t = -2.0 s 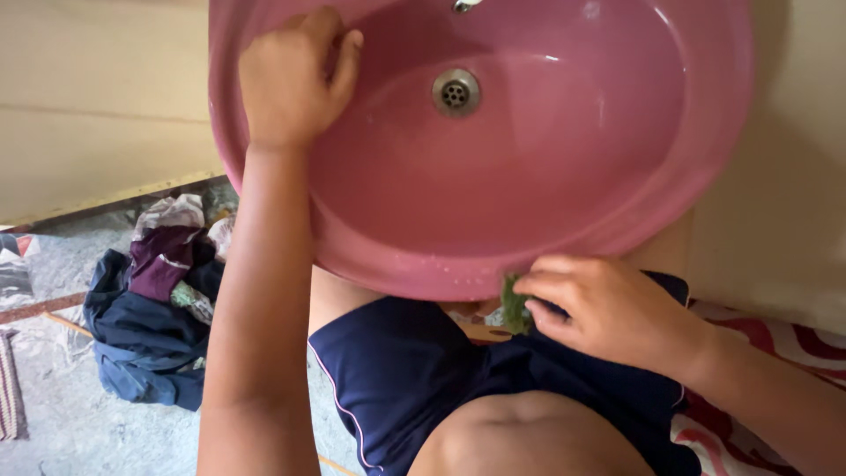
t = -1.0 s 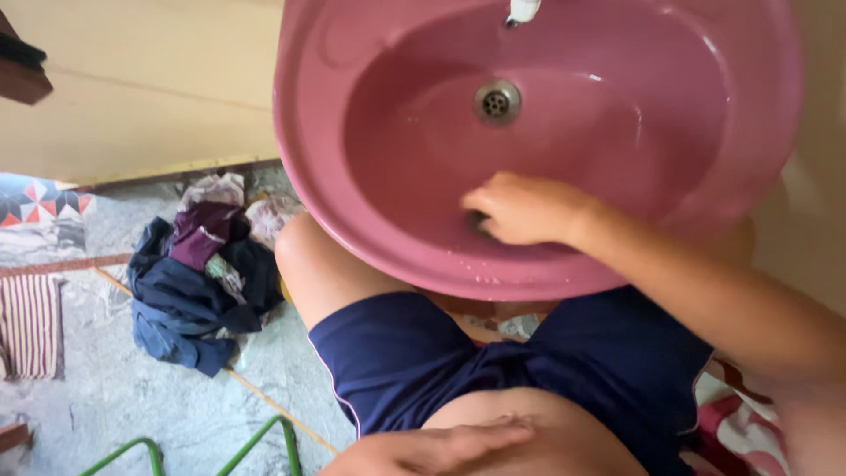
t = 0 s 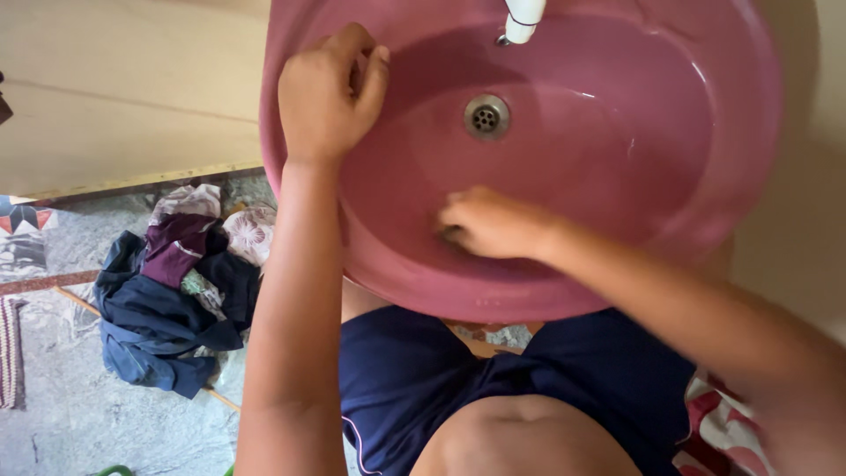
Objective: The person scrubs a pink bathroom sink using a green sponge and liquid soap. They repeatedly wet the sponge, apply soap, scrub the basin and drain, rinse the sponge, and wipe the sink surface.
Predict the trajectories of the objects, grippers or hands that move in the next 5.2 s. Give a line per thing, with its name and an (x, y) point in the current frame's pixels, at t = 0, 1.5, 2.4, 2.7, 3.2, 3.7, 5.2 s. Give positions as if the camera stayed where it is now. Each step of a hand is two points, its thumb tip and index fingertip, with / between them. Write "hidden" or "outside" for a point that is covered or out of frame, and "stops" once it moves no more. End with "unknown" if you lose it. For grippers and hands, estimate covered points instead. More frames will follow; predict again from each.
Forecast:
green scouring sponge: (451, 234) (435, 213) (401, 106) (412, 152) (481, 139) (424, 185) (507, 248)
right hand: (468, 231)/(454, 225) (439, 213)/(434, 205) (404, 104)/(402, 96) (423, 203)/(413, 198) (498, 161)/(483, 151) (435, 194)/(437, 194) (522, 246)/(513, 242)

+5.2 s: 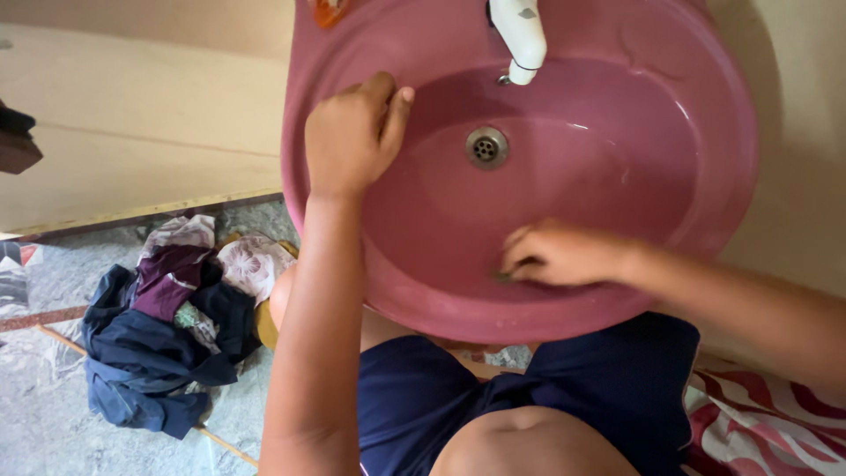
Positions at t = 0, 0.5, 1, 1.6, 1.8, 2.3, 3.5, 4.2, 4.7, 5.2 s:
green scouring sponge: (509, 272) (427, 249) (535, 252) (536, 271) (384, 208) (398, 128) (580, 113) (464, 246) (445, 149) (490, 159)
left hand: (406, 89)/(385, 104) (405, 87)/(386, 104) (405, 87)/(385, 103) (388, 83)/(373, 97) (367, 73)/(361, 82) (364, 69)/(360, 83) (382, 75)/(375, 86) (389, 74)/(381, 89) stops
right hand: (523, 271)/(514, 267) (446, 261)/(441, 248) (540, 263)/(538, 257) (534, 280)/(530, 274) (394, 223)/(393, 217) (403, 125)/(406, 123) (577, 137)/(570, 135) (476, 242)/(469, 238) (461, 158)/(442, 151) (507, 175)/(504, 173)

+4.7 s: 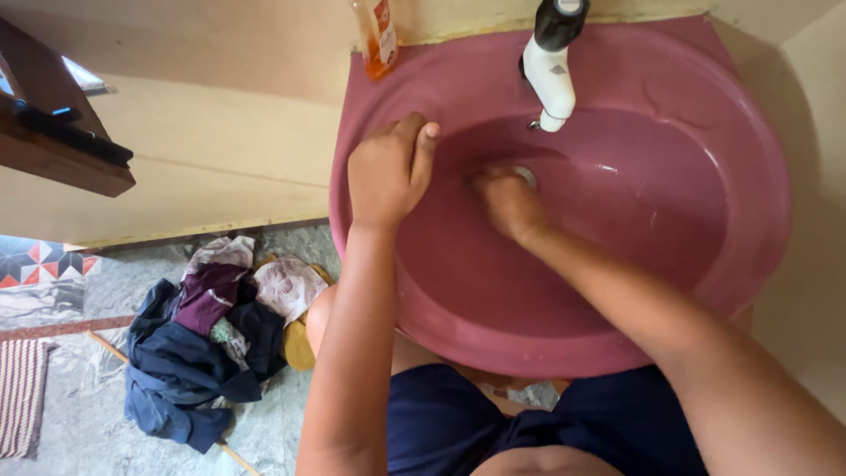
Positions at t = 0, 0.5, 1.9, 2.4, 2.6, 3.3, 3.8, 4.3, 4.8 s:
green scouring sponge: (475, 181) (518, 192) (540, 243) (555, 277) (454, 295) (425, 159) (433, 159) (517, 127) (586, 129)
left hand: (432, 122)/(424, 132) (433, 123)/(425, 132) (445, 124)/(435, 131) (506, 220)/(502, 204) (505, 209)/(509, 181) (401, 135)/(406, 132) (498, 230)/(495, 181) (489, 211)/(484, 190) (483, 199)/(478, 186)
right hand: (490, 191)/(472, 184) (535, 209)/(531, 207) (551, 253)/(550, 248) (559, 284)/(549, 280) (474, 309)/(471, 303) (422, 158)/(431, 155) (464, 150)/(448, 156) (515, 120)/(517, 121) (585, 118)/(588, 120)

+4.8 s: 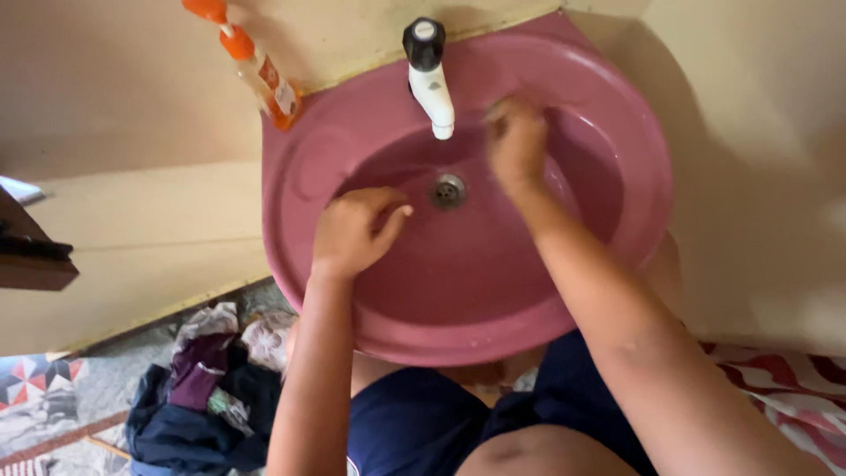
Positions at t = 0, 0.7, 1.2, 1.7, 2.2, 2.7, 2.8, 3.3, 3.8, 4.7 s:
green scouring sponge: (494, 124) (419, 295) hidden hidden hidden (482, 286) (459, 297) (435, 313) (458, 310) hidden
left hand: (403, 212)/(397, 202) (364, 203)/(358, 187) (369, 202)/(361, 191) (442, 258)/(437, 237) (413, 222)/(401, 215) (411, 219)/(398, 215) (408, 211)/(399, 208) (388, 202)/(381, 201) (389, 210)/(379, 209) (380, 203)/(370, 202)
right hand: (490, 115)/(493, 116) (422, 301)/(420, 296) (480, 192)/(479, 187) (492, 156)/(490, 149) (468, 162)/(473, 157) (500, 299)/(495, 294) (479, 306)/(465, 300) (462, 309)/(445, 306) (483, 304)/(483, 304) (436, 188)/(435, 183)

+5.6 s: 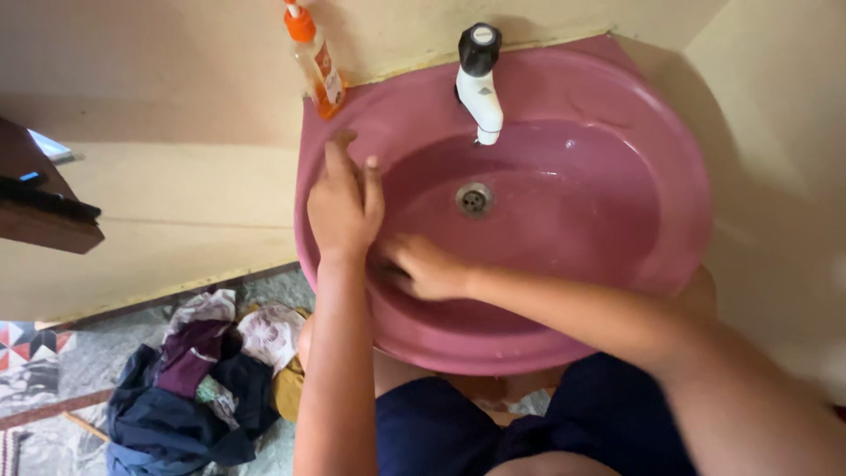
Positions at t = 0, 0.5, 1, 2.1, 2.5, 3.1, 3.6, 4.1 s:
green scouring sponge: (391, 271) (392, 260) (393, 249) (554, 257) (457, 295) (588, 268) (564, 284) (538, 300)
left hand: (372, 161)/(354, 136) (366, 160)/(351, 141) (366, 162)/(363, 146) (384, 164)/(384, 162) (414, 166)/(411, 165) (391, 174)/(387, 174) (394, 173)/(390, 173) (419, 190)/(409, 191)
right hand: (391, 277)/(376, 257) (473, 157)/(467, 150) (400, 255)/(384, 242) (552, 265)/(547, 264) (471, 302)/(455, 302) (592, 277)/(588, 268) (575, 270)/(599, 273) (542, 309)/(522, 304)

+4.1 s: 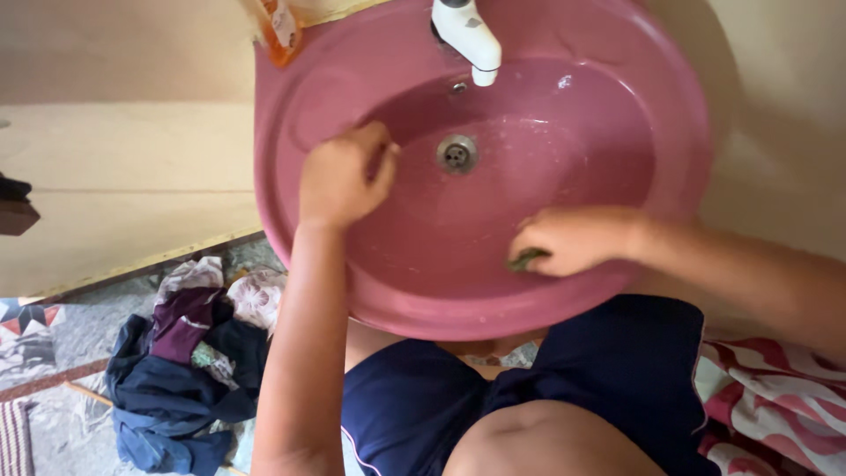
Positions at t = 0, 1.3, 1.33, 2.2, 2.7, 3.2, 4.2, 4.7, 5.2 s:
green scouring sponge: (526, 259) hidden hidden (553, 251) (450, 246) (407, 175) (365, 105) (362, 236) (431, 270)
left hand: (390, 146)/(380, 148) (385, 134)/(370, 127) (383, 133)/(369, 126) (386, 131)/(375, 132) (385, 133)/(368, 128) (378, 132)/(364, 128) (297, 108)/(295, 111) (290, 107)/(295, 108) (315, 108)/(314, 117)
right hand: (531, 268)/(510, 264) (411, 146)/(404, 139) (409, 148)/(403, 141) (534, 250)/(542, 248) (453, 239)/(452, 237) (422, 176)/(411, 175) (359, 115)/(360, 107) (368, 241)/(361, 234) (436, 279)/(434, 274)

